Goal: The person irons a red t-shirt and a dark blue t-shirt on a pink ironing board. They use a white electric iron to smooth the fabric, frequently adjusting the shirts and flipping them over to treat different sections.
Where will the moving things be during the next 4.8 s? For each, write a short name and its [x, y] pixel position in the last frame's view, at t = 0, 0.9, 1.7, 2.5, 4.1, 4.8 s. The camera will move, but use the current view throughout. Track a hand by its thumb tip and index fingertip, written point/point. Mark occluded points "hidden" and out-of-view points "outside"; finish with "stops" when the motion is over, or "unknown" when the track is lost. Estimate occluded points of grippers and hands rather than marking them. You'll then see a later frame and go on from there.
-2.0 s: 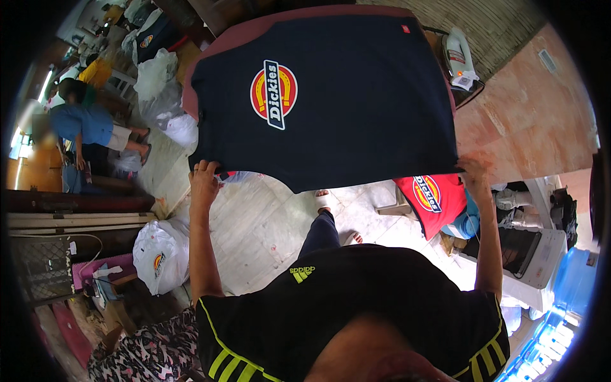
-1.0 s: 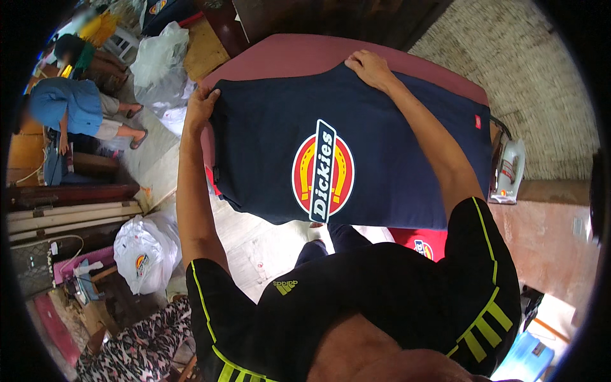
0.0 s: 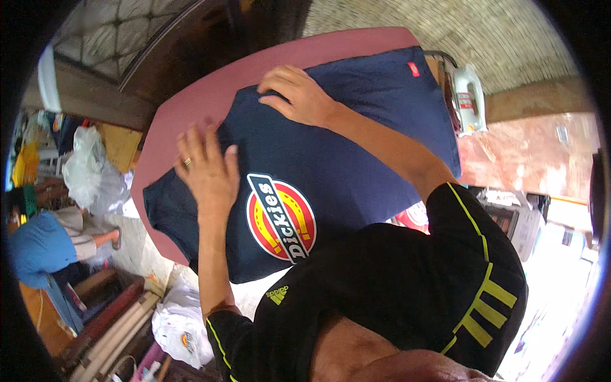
dark blue sleeveless Dickies shirt: [310, 167] [349, 147] [371, 154] [347, 155] [349, 152] [339, 153]
white electric iron: [468, 99] [468, 99] [463, 110] [421, 77] [440, 98] [401, 60]
left hand: [235, 148]/[215, 127] [283, 112]/[271, 80] [415, 76]/[408, 48] [381, 57]/[371, 38] [359, 50]/[354, 42] [302, 69]/[287, 69]
right hand: [268, 100]/[268, 86] [403, 40]/[402, 39] [466, 80]/[462, 81] [418, 38]/[421, 42] [437, 67]/[436, 64] [397, 52]/[393, 41]

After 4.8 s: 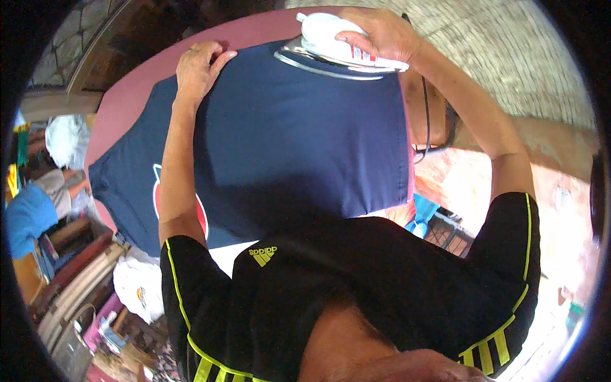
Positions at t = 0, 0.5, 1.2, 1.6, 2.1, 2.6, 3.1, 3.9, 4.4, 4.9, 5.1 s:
dark blue sleeveless Dickies shirt: [260, 148] [245, 151] [243, 155] [261, 145] [257, 149] [255, 152] [232, 140] [228, 154] [222, 152] [192, 171] [184, 178]
white electric iron: [339, 48] [255, 52] [229, 58] [348, 35] [301, 67] [309, 78] [282, 154] [234, 90] [164, 93] [114, 143] [109, 151]
left hand: [231, 55]/[216, 54] [160, 84]/[159, 77] [169, 98]/[160, 85] [194, 98]/[166, 85] [186, 98]/[165, 85] [190, 92]/[171, 77] [189, 90]/[171, 76] [124, 131]/[114, 124] [95, 157]/[97, 159] [97, 163]/[98, 160] [99, 178]/[96, 178]
right hand: [339, 37]/[342, 23] [236, 45]/[245, 27] [195, 53]/[210, 34] [345, 25]/[349, 15] [289, 61]/[296, 43] [295, 73]/[305, 51] [272, 166]/[276, 137] [207, 87]/[217, 64] [145, 93]/[146, 75] [93, 156]/[97, 133] [90, 162]/[93, 139]

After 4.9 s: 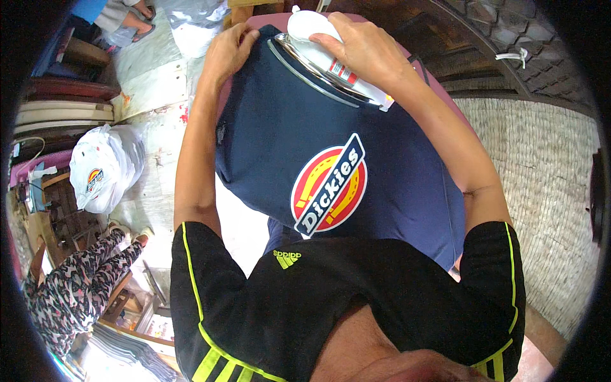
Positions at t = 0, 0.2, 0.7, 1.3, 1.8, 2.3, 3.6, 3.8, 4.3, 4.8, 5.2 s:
dark blue sleeveless Dickies shirt: [339, 158] [333, 157] [348, 151] [349, 152] [356, 147] [343, 161] [353, 167] [355, 163] [348, 159] [352, 179] [363, 181]
white electric iron: [329, 59] [308, 53] [289, 52] [288, 54] [289, 50] [289, 51] [411, 106] [371, 93] [307, 55] [323, 61] [411, 100]
left hand: [255, 33]/[251, 31] [238, 47]/[232, 42] [240, 60]/[232, 53] [234, 58]/[227, 55] [237, 56]/[231, 53] [236, 57]/[232, 52] [262, 34]/[244, 31] [258, 33]/[247, 28] [242, 54]/[228, 42] [243, 71]/[232, 64] [423, 197]/[426, 175]
right hand: [314, 39]/[331, 29] [292, 33]/[311, 22] [271, 34]/[294, 24] [260, 34]/[282, 22] [264, 32]/[287, 20] [262, 29]/[288, 20] [419, 99]/[425, 86] [371, 85]/[383, 70] [286, 27]/[307, 20] [297, 37]/[316, 27] [415, 54]/[421, 56]

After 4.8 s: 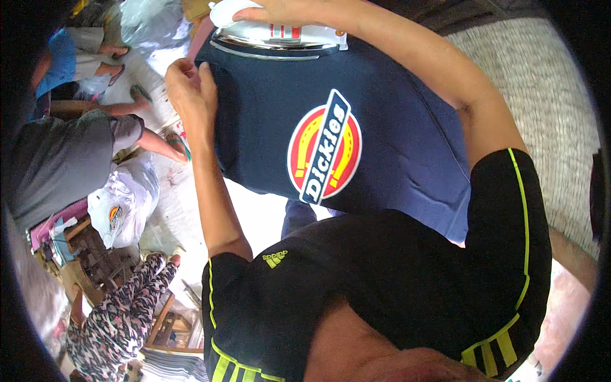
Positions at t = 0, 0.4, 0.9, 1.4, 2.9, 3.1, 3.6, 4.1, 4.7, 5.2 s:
dark blue sleeveless Dickies shirt: [348, 138] [352, 132] [355, 135] [354, 122] [361, 120] [361, 134] [355, 149] [361, 150] [361, 150] [382, 135]
white electric iron: [277, 31] [379, 39] [418, 123] [399, 95] [401, 95] [402, 91] [402, 112] [426, 149] [443, 166] [454, 185]
left hand: [207, 66]/[195, 64] [431, 141]/[428, 116] [440, 238]/[442, 231] [362, 180]/[359, 158] [363, 177]/[357, 146] [359, 179]/[356, 147] [349, 193]/[345, 163] [370, 249]/[384, 227] [366, 182]/[370, 171] [391, 166]/[391, 132]
right hand: [241, 17]/[260, 3] outside [421, 102]/[423, 88] [402, 65]/[407, 61] [408, 70]/[412, 61] [406, 67]/[411, 59] [410, 85]/[413, 75] [435, 138]/[438, 129] [447, 155]/[453, 144] [460, 185]/[464, 173]

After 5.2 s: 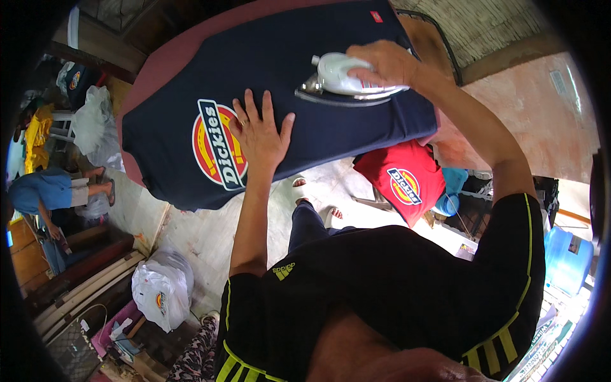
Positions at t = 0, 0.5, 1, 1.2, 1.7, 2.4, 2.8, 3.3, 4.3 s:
dark blue sleeveless Dickies shirt: [282, 100] [267, 105] [277, 103] [279, 96] [295, 102] [293, 101] [299, 96] [299, 97] [263, 105]
white electric iron: [348, 80] [302, 42] [292, 24] [338, 60] [385, 22] [399, 86] [437, 76] [433, 51] [445, 55]
left hand: [290, 115]/[266, 92] [302, 127]/[289, 100] [303, 129]/[287, 101] [301, 117]/[285, 91] [320, 99]/[303, 67] [319, 96]/[303, 64] [317, 98]/[300, 66] [317, 100]/[295, 71] [348, 137]/[338, 124]
right hand: [349, 75]/[350, 63] [304, 28]/[308, 22] [281, 14]/[287, 9] [336, 53]/[345, 47] [387, 6]/[394, 5] [402, 77]/[412, 72] [444, 60]/[448, 59] [439, 34]/[445, 34] [346, 19]/[332, 21]

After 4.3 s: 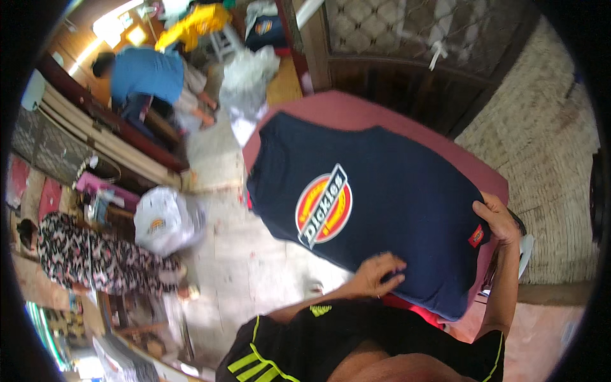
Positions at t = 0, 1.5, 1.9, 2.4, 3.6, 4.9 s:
dark blue sleeveless Dickies shirt: [372, 205] [414, 223] [419, 233] [430, 253] [386, 220] [391, 209]
left hand: [401, 279]/[403, 266] [228, 152]/[235, 125] unknown

